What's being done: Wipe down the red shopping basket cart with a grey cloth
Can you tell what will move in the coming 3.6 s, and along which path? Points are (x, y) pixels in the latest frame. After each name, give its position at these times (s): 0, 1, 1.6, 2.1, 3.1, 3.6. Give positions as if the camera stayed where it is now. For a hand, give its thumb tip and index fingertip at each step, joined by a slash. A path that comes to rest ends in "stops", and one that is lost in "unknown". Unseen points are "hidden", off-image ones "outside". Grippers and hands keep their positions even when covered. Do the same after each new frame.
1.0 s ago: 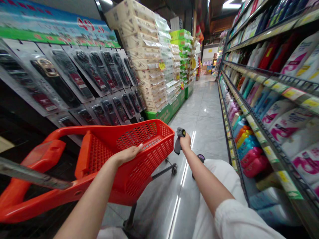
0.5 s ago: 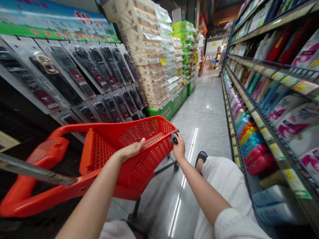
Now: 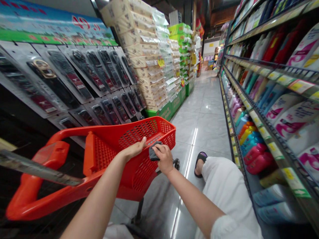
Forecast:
grey cloth: (155, 152) (176, 146) (166, 153) (174, 136) (170, 149) (166, 147)
right hand: (160, 155)/(152, 147) (174, 145)/(174, 141) (163, 162)/(164, 150) (171, 141)/(172, 135) (166, 152)/(166, 144) (163, 158)/(165, 145)

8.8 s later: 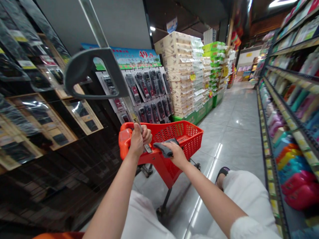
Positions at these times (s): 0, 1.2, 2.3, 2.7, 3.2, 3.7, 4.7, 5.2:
red shopping cart: (168, 146) (170, 140) (171, 141) (171, 141) (171, 140) (172, 141) (171, 139) (169, 139)
grey cloth: (165, 147) (196, 137) (170, 151) (192, 142) (173, 151) (174, 164) (175, 161) (166, 145)
left hand: (135, 121)/(143, 137) (140, 118)/(145, 136) (145, 117)/(149, 133) (143, 117)/(148, 133) (144, 114)/(149, 132) (143, 115)/(148, 132) (143, 113)/(149, 129) (144, 114)/(150, 130)
right hand: (168, 154)/(160, 145) (196, 141)/(195, 135) (173, 153)/(168, 147) (192, 149)/(191, 139) (175, 158)/(171, 148) (177, 164)/(171, 157) (175, 155)/(174, 153) (165, 155)/(164, 139)

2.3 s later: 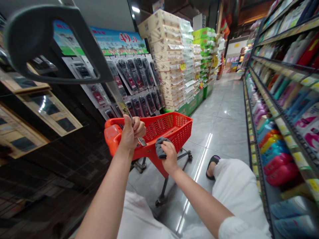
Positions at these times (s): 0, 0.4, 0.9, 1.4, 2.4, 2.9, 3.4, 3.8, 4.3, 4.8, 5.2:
red shopping cart: (159, 138) (159, 137) (160, 136) (161, 137) (160, 135) (158, 135) (155, 135) stops
grey cloth: (161, 147) (184, 135) (164, 146) (166, 159) (167, 156) (157, 141) (156, 148) (158, 154) (161, 164) (165, 164) (168, 165)
left hand: (125, 111)/(133, 131) (123, 111)/(132, 131) (124, 109)/(134, 129) (123, 110)/(132, 129) (124, 107)/(134, 125) (124, 108)/(135, 127) (124, 108)/(134, 126) (125, 107)/(134, 126) stops
right hand: (164, 149)/(159, 144) (184, 143)/(182, 132) (166, 154)/(162, 143) (170, 159)/(162, 153) (166, 150)/(166, 148) (156, 151)/(153, 135) (156, 158)/(153, 143) (158, 166)/(155, 149) (160, 175)/(161, 158) unknown

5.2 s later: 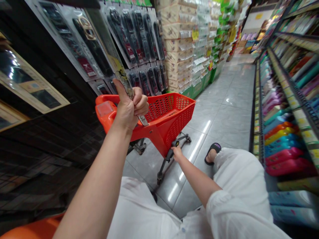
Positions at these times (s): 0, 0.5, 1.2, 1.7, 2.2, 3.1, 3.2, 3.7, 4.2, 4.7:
red shopping cart: (159, 119) (158, 121) (156, 120) (155, 121) (158, 120) (155, 129) (154, 129) (152, 131) (153, 131) (153, 129)
grey cloth: (168, 151) (171, 151) (160, 140) (155, 137) (133, 115) (98, 49) outside hidden outside (61, 17)
left hand: (119, 70)/(133, 105) (118, 71)/(133, 104) (115, 72)/(131, 105) (110, 79)/(135, 106) (110, 94)/(143, 92) (116, 96)/(143, 95) (115, 95)/(145, 97) (109, 97)/(145, 97) (109, 95)/(142, 95) (109, 96)/(143, 94)

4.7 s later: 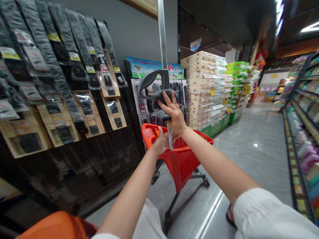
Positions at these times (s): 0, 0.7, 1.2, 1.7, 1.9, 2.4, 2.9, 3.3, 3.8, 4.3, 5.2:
red shopping cart: (180, 151) (182, 148) (183, 147) (187, 147) (189, 147) (191, 143) (192, 141) (193, 141) (202, 144) (214, 145) (204, 141)
grey cloth: (163, 102) (184, 150) (190, 148) (190, 151) (199, 148) (194, 150) (192, 156) (194, 156) (203, 164) (211, 151) (204, 159)
left hand: (160, 127)/(178, 128) (163, 125)/(180, 129) (169, 126)/(183, 131) (175, 127)/(186, 141) (179, 126)/(190, 141) (187, 122)/(196, 136) (189, 121)/(196, 135) (192, 121)/(198, 134) (200, 124)/(207, 138) (203, 122)/(209, 137) (201, 120)/(207, 135)
right hand: (166, 114)/(156, 103) (189, 158)/(179, 150) (188, 155)/(181, 145) (193, 157)/(185, 148) (197, 156)/(190, 146) (192, 159)/(194, 145) (190, 168)/(192, 152) (191, 169)/(194, 152) (199, 173)/(204, 159) (211, 160)/(210, 145) (200, 164)/(203, 152)

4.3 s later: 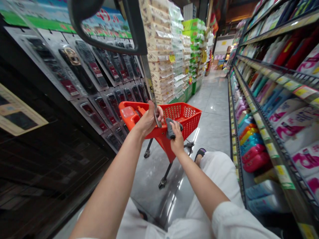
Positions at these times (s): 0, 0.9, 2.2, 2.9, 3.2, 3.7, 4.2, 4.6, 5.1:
red shopping cart: (167, 124) (157, 122) (146, 124) (147, 125) (146, 125) (147, 125) (150, 126) (149, 126) (149, 123)
grey cloth: (171, 128) (167, 138) (172, 128) (178, 117) (176, 115) (181, 118) (182, 116) (168, 121) (183, 115)
left hand: (150, 98)/(162, 116) (148, 96)/(160, 113) (139, 117)/(137, 114) (138, 115)/(139, 114) (128, 115)/(127, 119) (132, 113)/(131, 120) (140, 111)/(138, 118) (141, 109)/(139, 118) (139, 110)/(137, 118)
right hand: (172, 137)/(170, 122) (164, 143)/(166, 131) (168, 126)/(169, 119) (175, 117)/(174, 115) (172, 115)/(171, 113) (176, 117)/(177, 110) (176, 118)/(182, 108) (162, 128)/(165, 115) (181, 113)/(180, 111)

